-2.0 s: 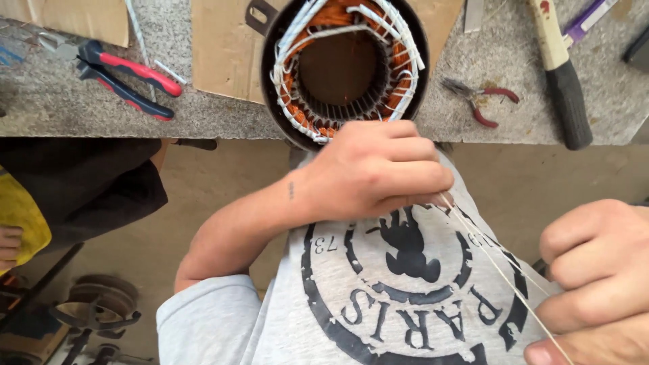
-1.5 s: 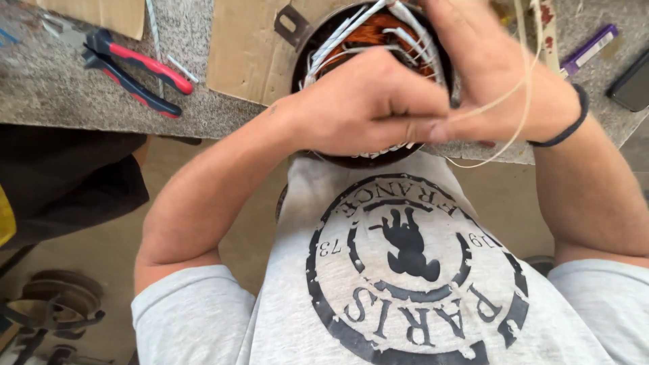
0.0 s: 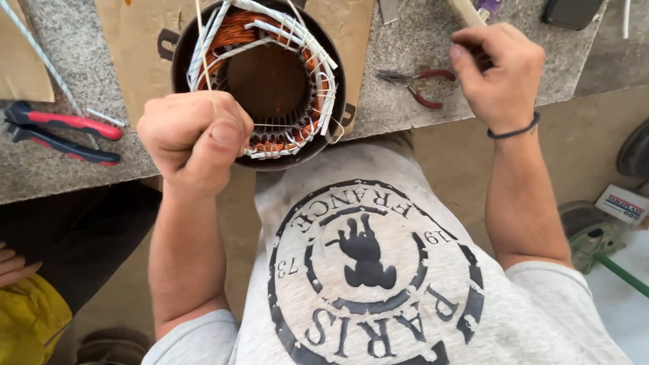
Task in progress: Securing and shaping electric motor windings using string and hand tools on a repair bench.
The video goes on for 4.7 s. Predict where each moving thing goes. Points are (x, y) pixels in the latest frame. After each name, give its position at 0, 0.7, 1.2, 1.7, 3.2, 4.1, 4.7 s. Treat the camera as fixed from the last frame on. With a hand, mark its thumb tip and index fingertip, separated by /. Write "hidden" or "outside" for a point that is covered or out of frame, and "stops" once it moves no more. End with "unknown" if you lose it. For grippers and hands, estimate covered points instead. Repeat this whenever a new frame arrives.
white lacing string: (206, 66) (237, 100) (237, 75) (223, 83) (258, 130) (240, 71) (234, 50)
flat dark brown plate tool: hidden hidden (504, 77) (345, 133) (329, 132) (378, 105) hidden
left hand: (234, 120)/(213, 155) (247, 126)/(222, 158) (244, 109)/(214, 142) (228, 96)/(212, 135) (248, 81)/(209, 124) (247, 104)/(224, 137) (242, 103)/(244, 131)

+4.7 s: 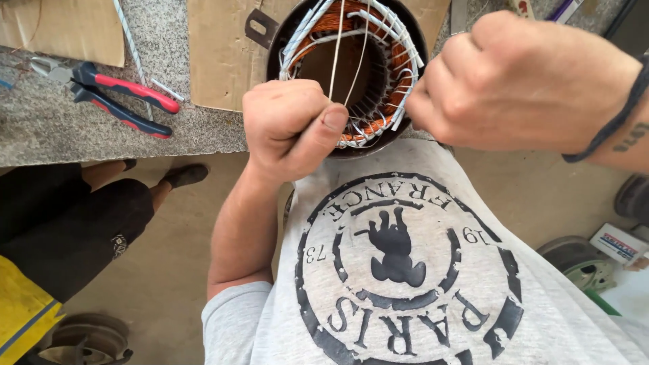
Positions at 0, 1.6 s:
left hand: (339, 111)/(322, 135) (338, 100)/(307, 131)

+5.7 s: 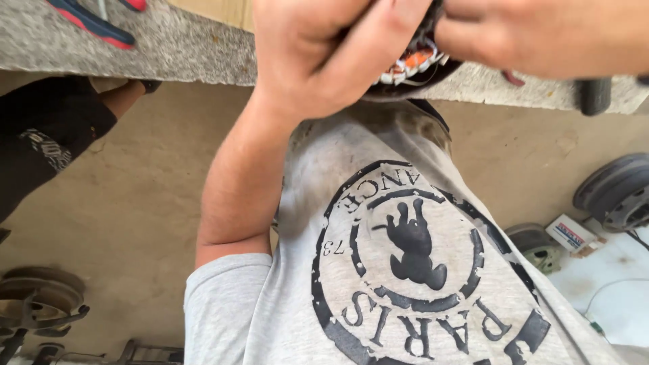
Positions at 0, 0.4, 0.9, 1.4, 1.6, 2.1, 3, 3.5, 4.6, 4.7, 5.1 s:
white lacing string: hidden (467, 50) (416, 14) (587, 77) (615, 115) (513, 114) (491, 75) (449, 129) (423, 147) (422, 145) (429, 141)
left hand: outside/(367, 47) (506, 160)/(429, 138) outside (442, 92)/(462, 110) (502, 188)/(487, 188) (551, 71)/(558, 27) (415, 13)/(396, 47) (413, 9)/(391, 46) (423, 21)/(403, 39) (422, 17)/(403, 40) (428, 12)/(405, 43)
right hand: (435, 15)/(455, 26) (408, 64)/outside outside outside outside/(616, 53) (452, 12)/(442, 30) (508, 83)/(495, 62) (429, 59)/(449, 47) (429, 25)/(471, 16) (431, 35)/(472, 29) (437, 19)/(482, 33)

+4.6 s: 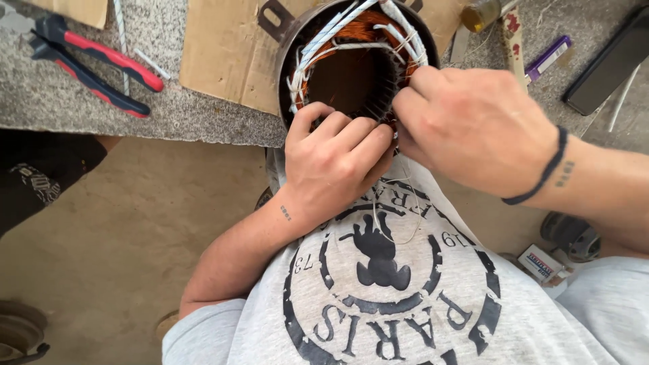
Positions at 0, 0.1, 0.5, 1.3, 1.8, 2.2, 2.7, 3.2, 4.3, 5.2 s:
white lacing string: (396, 208) (395, 207) (400, 205) (401, 188) (397, 188) (499, 178) (543, 198) (536, 154) (523, 246) outside
left hand: (393, 132)/(380, 138) (392, 130)/(380, 138) (396, 126)/(382, 140) (392, 124)/(382, 144) (403, 125)/(386, 142) (400, 124)/(389, 140) (406, 146)/(391, 135) (412, 141)/(390, 142) (413, 151)/(397, 179) (420, 221)/(351, 198)
right hand: (399, 122)/(427, 121) (400, 129)/(428, 129) (404, 120)/(435, 133) (453, 138)/(449, 124) (418, 137)/(413, 132) (601, 214)/(533, 201) outside/(579, 244) (591, 208)/(549, 179) (635, 327)/(621, 316) (548, 147)/(570, 136)

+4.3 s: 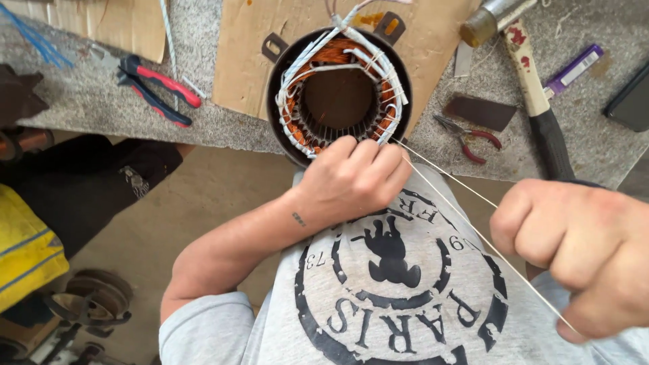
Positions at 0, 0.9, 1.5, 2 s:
white lacing string: (487, 243) outside (365, 273) (350, 202)
left hand: (395, 152)/(384, 177) (368, 205)/(317, 184) (381, 228)/(343, 224) (292, 215)/(327, 159)
right hand: (579, 326)/(583, 321) (523, 149)/(537, 138) (365, 170)/(408, 155) (411, 264)/(416, 244)

